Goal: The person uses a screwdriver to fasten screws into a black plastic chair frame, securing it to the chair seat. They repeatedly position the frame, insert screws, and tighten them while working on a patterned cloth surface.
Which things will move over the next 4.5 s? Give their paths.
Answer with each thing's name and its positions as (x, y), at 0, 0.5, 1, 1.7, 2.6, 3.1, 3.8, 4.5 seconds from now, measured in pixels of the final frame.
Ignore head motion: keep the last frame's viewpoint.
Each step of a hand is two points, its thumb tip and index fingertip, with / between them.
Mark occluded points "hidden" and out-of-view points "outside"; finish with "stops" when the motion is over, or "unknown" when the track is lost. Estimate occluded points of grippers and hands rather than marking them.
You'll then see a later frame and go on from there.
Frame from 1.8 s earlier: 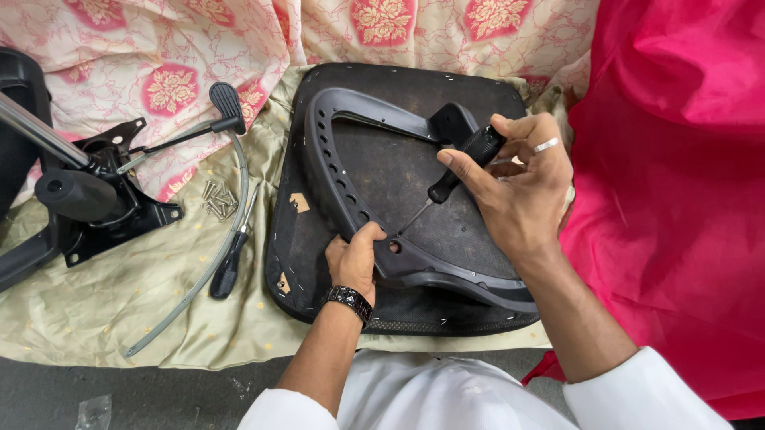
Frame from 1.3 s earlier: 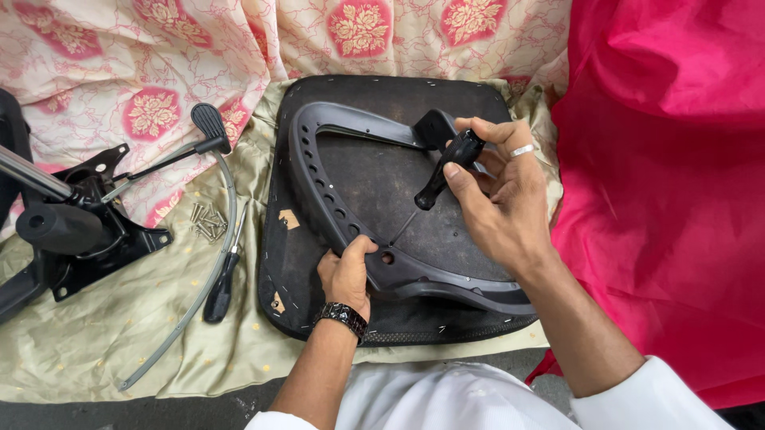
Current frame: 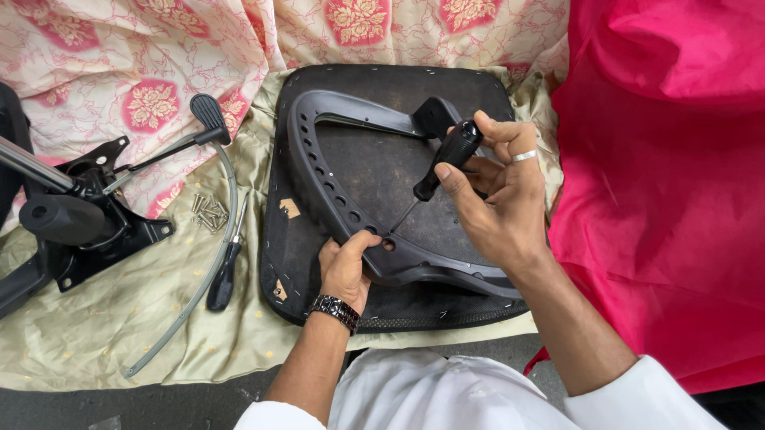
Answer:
black-handled screwdriver: (436, 174) (436, 178) (436, 177) (438, 178) (421, 173) (420, 179) stops
right hand: (439, 168)/(477, 123) (439, 175)/(483, 135) (439, 168)/(479, 132) (440, 162)/(476, 131) (427, 155)/(455, 123) (420, 162)/(455, 131) (419, 157)/(455, 125) (421, 157)/(463, 134)

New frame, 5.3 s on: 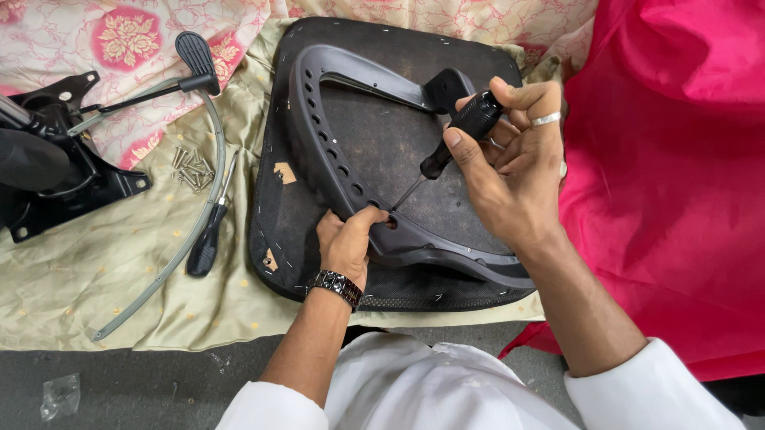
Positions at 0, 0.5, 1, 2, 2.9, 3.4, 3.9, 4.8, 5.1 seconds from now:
black-handled screwdriver: (445, 152) (442, 149) (438, 155) (447, 153) (451, 149) (458, 142) (468, 151) (454, 156) (451, 156)
right hand: (452, 134)/(499, 101) (452, 133)/(495, 95) (431, 134)/(483, 104) (454, 130)/(495, 100) (457, 122)/(504, 87) (441, 122)/(492, 114) (477, 133)/(525, 105) (459, 141)/(505, 114) (454, 134)/(499, 120)

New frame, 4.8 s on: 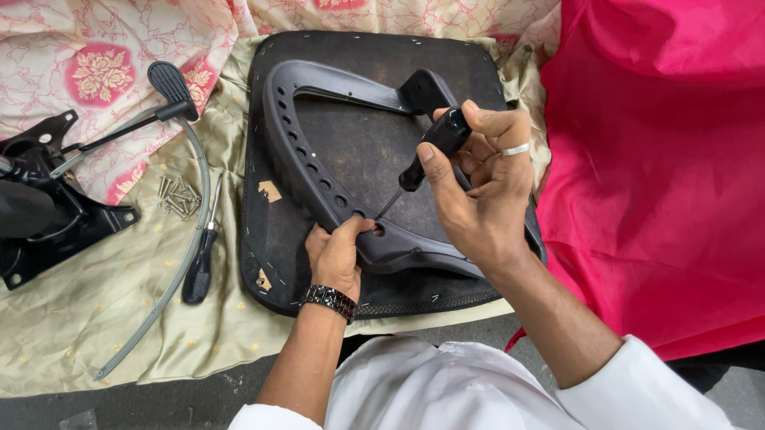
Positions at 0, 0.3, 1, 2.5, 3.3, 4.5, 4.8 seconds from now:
black plastic chair armrest frame: (332, 193) (332, 195) (334, 192) (360, 224) (342, 230) (341, 238) (343, 241)
black-handled screwdriver: (421, 166) (417, 167) (481, 147) (409, 229) (403, 240) (360, 215) (361, 217)
left hand: (368, 221)/(359, 212) (368, 221)/(358, 212) (369, 219)/(358, 209) (325, 185)/(332, 187) (308, 179)/(299, 172) (302, 187)/(299, 184) (295, 184)/(295, 179)
right hand: (425, 151)/(465, 120) (418, 144)/(460, 127) (507, 85)/(543, 73) (377, 263)/(409, 228) (380, 283)/(398, 240) (314, 198)/(326, 193) (308, 198)/(324, 201)

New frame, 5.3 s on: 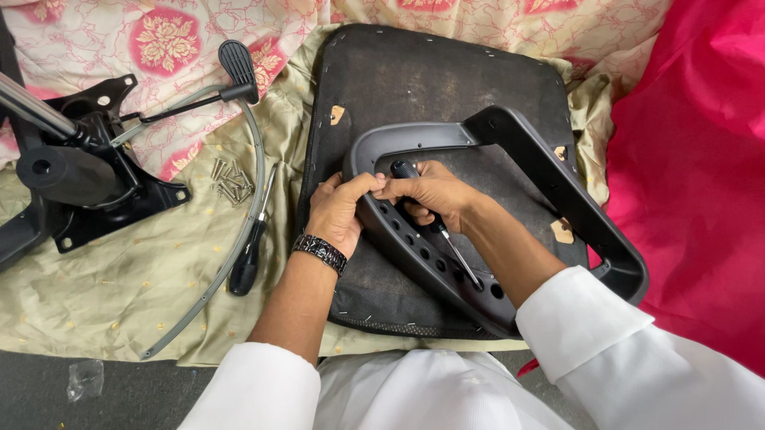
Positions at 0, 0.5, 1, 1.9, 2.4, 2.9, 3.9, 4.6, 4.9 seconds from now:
black plastic chair armrest frame: (416, 247) (414, 250) (413, 255) (399, 239) stops
black-handled screwdriver: (433, 220) (429, 218) (429, 221) (433, 210) (446, 199) (431, 206) (433, 215) (430, 216) (421, 215)
right hand: (381, 192)/(396, 195) (377, 194)/(378, 182) (378, 200)/(382, 188) (405, 161)/(407, 165) (413, 149)/(413, 156) (383, 169)/(389, 168) (379, 181)/(389, 176) (382, 172)/(385, 178) (385, 164)/(385, 175)

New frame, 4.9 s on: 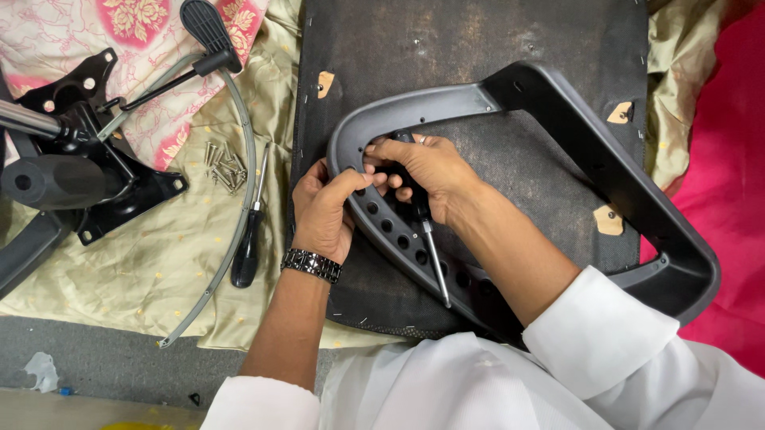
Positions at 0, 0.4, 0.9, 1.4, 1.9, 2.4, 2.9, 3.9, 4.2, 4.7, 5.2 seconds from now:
black plastic chair armrest frame: (394, 235) (394, 236) (394, 236) (395, 236) (394, 236) (394, 234) (394, 236) (424, 261) (420, 254) (421, 244) (426, 241)
black-handled screwdriver: (420, 210) (414, 214) (415, 213) (414, 213) (415, 212) (416, 211) (413, 213) (490, 255) (484, 251) (501, 234) (499, 228)
left hand: (365, 172)/(357, 158) (365, 175)/(359, 157) (366, 177)/(358, 157) (364, 175)/(358, 154) (364, 177)/(359, 151) (365, 172)/(363, 161) (368, 170)/(363, 158) (370, 188)/(360, 162) (367, 179)/(361, 158) (387, 193)/(378, 177) (389, 194)/(381, 174)
right hand: (372, 148)/(374, 161) (370, 149)/(373, 156) (372, 146)/(375, 153) (375, 145)/(375, 150) (372, 147)/(375, 155) (374, 144)/(376, 151) (370, 141)/(375, 153) (416, 240)/(406, 221) (411, 239)/(405, 214) (434, 223)/(429, 205) (430, 222)/(424, 201)

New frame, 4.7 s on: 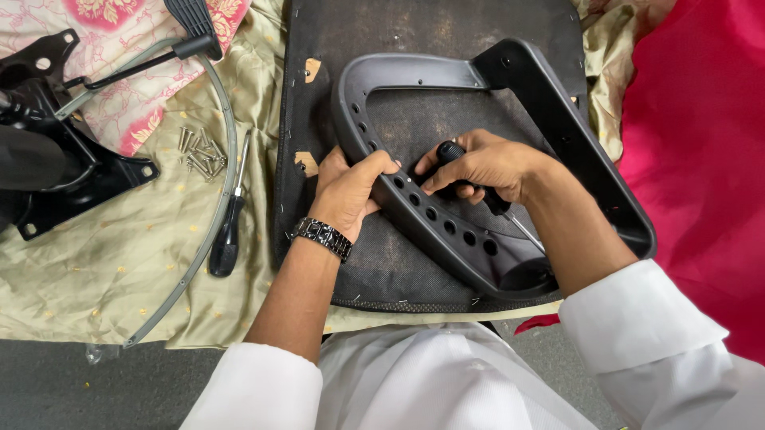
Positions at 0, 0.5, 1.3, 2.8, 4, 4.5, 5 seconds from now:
black plastic chair armrest frame: (422, 209) (424, 209) (422, 216) (389, 192) (391, 171) stops
black-handled screwdriver: (490, 197) (489, 191) (438, 163) (454, 203) (475, 53) (469, 51) (436, 52)
left hand: (392, 161)/(381, 150) (392, 164)/(381, 150) (393, 168)/(381, 155) (373, 113)/(370, 114) (354, 103)/(357, 106) (357, 104)/(349, 96) (357, 103)/(349, 98)
right hand: (431, 191)/(424, 178) (429, 188)/(421, 172) (430, 191)/(419, 168) (363, 182)/(401, 174) (508, 13)/outside (496, 10)/outside (447, 34)/outside

